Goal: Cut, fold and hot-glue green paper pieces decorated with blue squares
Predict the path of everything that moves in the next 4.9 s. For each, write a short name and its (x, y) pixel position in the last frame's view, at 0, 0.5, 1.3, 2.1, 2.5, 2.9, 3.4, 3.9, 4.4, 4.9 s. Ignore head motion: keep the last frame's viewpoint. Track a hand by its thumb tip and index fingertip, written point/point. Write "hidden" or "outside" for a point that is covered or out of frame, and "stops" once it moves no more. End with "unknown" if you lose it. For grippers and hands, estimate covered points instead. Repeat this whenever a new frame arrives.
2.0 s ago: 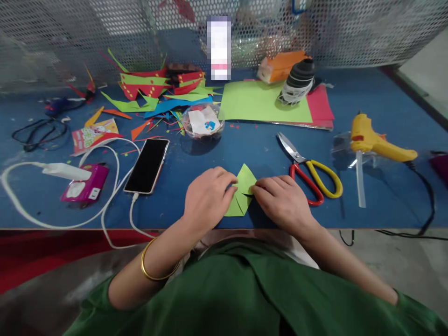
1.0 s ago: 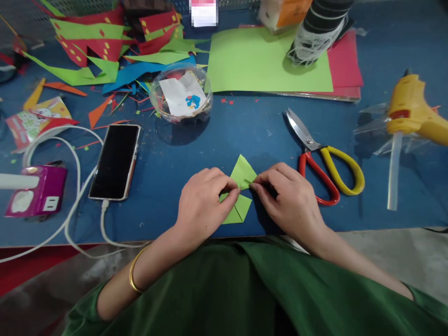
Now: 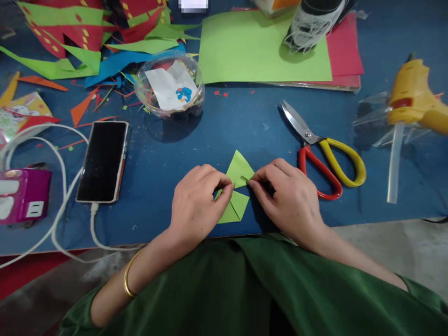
folded green paper piece: (235, 186) (237, 184) (237, 185) (237, 185) (237, 185) (235, 181) (241, 172) (240, 173) (234, 173) (232, 171)
left hand: (227, 182)/(228, 190) (242, 206)/(243, 189) (240, 212)/(242, 189) (242, 218)/(238, 190) (243, 217)/(238, 193) (236, 211)/(238, 196) (235, 183)/(239, 182) (227, 185)/(227, 184) (225, 189)/(226, 188) (223, 184)/(221, 188)
right hand: (254, 179)/(255, 184) (254, 178)/(256, 185) (251, 221)/(247, 186) (242, 226)/(239, 188) (257, 198)/(245, 185) (254, 189)/(253, 188) (266, 195)/(261, 193) (250, 199)/(255, 204) (240, 174)/(240, 178) (239, 173)/(238, 179)

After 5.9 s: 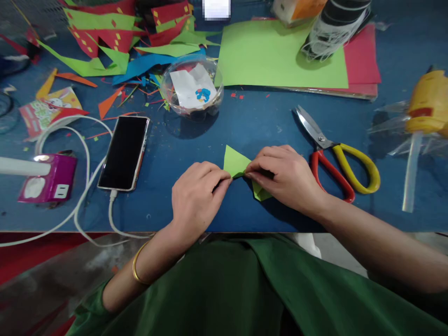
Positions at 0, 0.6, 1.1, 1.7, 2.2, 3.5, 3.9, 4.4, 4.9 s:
folded green paper piece: (244, 168) (243, 166) (243, 166) (242, 165) (247, 166) (249, 168) (243, 163) (245, 168) (253, 174)
left hand: (230, 174)/(230, 179) (221, 178)/(224, 176) (225, 175)/(227, 178) (225, 174)/(227, 177) (238, 197)/(237, 175) (236, 198)/(241, 174) (236, 198)/(243, 172) (235, 179)/(229, 161) (247, 178)/(243, 164)
right hand: (247, 170)/(247, 174) (248, 171)/(248, 174) (248, 170)/(249, 174) (249, 170)/(250, 171) (265, 170)/(249, 162) (271, 195)/(253, 167) (249, 207)/(242, 176) (255, 189)/(248, 171) (248, 189)/(257, 166)

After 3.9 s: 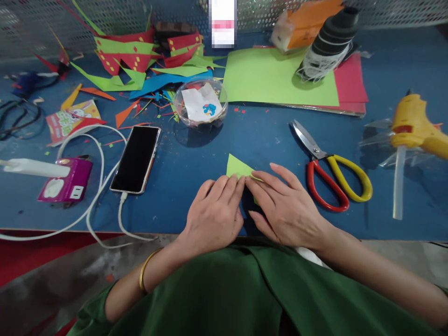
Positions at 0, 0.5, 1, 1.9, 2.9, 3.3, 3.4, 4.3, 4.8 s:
folded green paper piece: (245, 171) (247, 175) (254, 181) (284, 151) (256, 145) (250, 135) stops
yellow hot glue gun: (419, 129) (419, 129) (419, 129) (419, 129) (400, 127) outside outside (323, 164) (324, 162)
left hand: (238, 203)/(245, 179) (237, 185)/(232, 168) (248, 184)/(244, 172) (296, 165)/(282, 161) (269, 138)/(265, 143) (261, 134)/(262, 130) (260, 132)/(259, 128) (258, 127)/(250, 128) (262, 126)/(250, 130)
right hand: (250, 211)/(244, 182) (256, 194)/(249, 177) (249, 194)/(257, 174) (303, 153)/(311, 126) (409, 140)/(401, 135) outside/(445, 106) (413, 131)/(384, 127) (302, 173)/(300, 168) (301, 174)/(299, 168)

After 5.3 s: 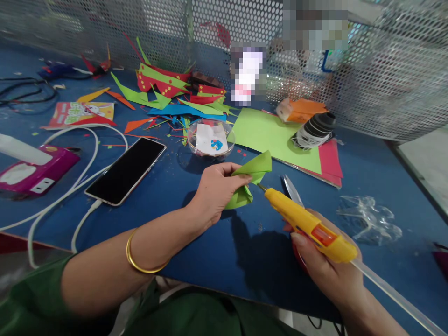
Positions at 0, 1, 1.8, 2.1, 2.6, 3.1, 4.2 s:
yellow hot glue gun: (311, 227) (310, 226) (309, 226) (308, 225) (308, 226) (317, 229) (377, 201)
left hand: (263, 176)/(250, 176) (263, 178)/(251, 177) (264, 178)/(251, 177) (262, 178)/(251, 177) (258, 178)/(251, 176) (258, 178)/(249, 176) (252, 179)/(248, 174)
right hand: (290, 231)/(288, 228) (290, 230)/(291, 229) (289, 230)/(292, 233) (288, 230)/(293, 233) (289, 230)/(295, 236) (295, 233)/(293, 232) (377, 207)/(373, 200)

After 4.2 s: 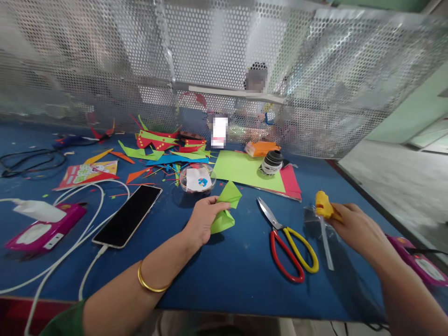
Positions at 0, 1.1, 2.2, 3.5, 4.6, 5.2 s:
folded green paper piece: (225, 206) (236, 213) (242, 219) (242, 220) stops
left hand: (232, 205)/(229, 202) (245, 214)/(244, 211) (248, 223)/(247, 231) (248, 224)/(245, 230) (248, 225)/(245, 233) (244, 223)/(242, 230)
right hand: (329, 212)/(327, 207) (247, 215)/(249, 194) (246, 213)/(249, 206) (247, 215)/(250, 208) (245, 214)/(247, 212) (244, 215)/(245, 212)

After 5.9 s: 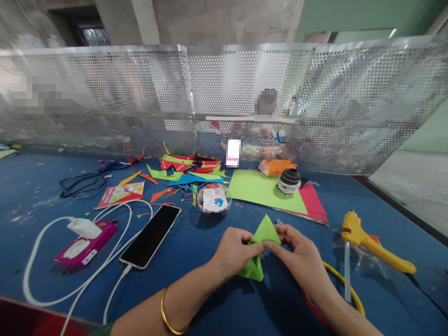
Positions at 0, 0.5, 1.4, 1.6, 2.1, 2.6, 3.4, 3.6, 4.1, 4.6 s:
folded green paper piece: (259, 245) (260, 252) (277, 220) (275, 221) (271, 221) (273, 217) (270, 220) (265, 219) (274, 232) (268, 223)
yellow hot glue gun: (367, 240) (367, 240) (367, 240) (367, 240) (367, 240) (367, 240) (367, 240) (367, 240) (363, 234) (435, 233)
left hand: (266, 248)/(264, 258) (268, 253)/(265, 261) (282, 247)/(274, 236) (277, 241)/(270, 235) (258, 219)/(249, 214) (257, 221)/(240, 212) (257, 222)/(253, 221) (255, 218)/(249, 217) (262, 222)/(255, 223) (259, 221)/(254, 220)
right hand: (266, 241)/(267, 233) (265, 241)/(266, 238) (290, 218)/(292, 213) (286, 220)/(289, 215) (273, 229)/(277, 218) (277, 227)/(282, 218) (272, 228)/(275, 220) (285, 226)/(285, 218) (376, 249)/(369, 242) (401, 237)/(394, 236)

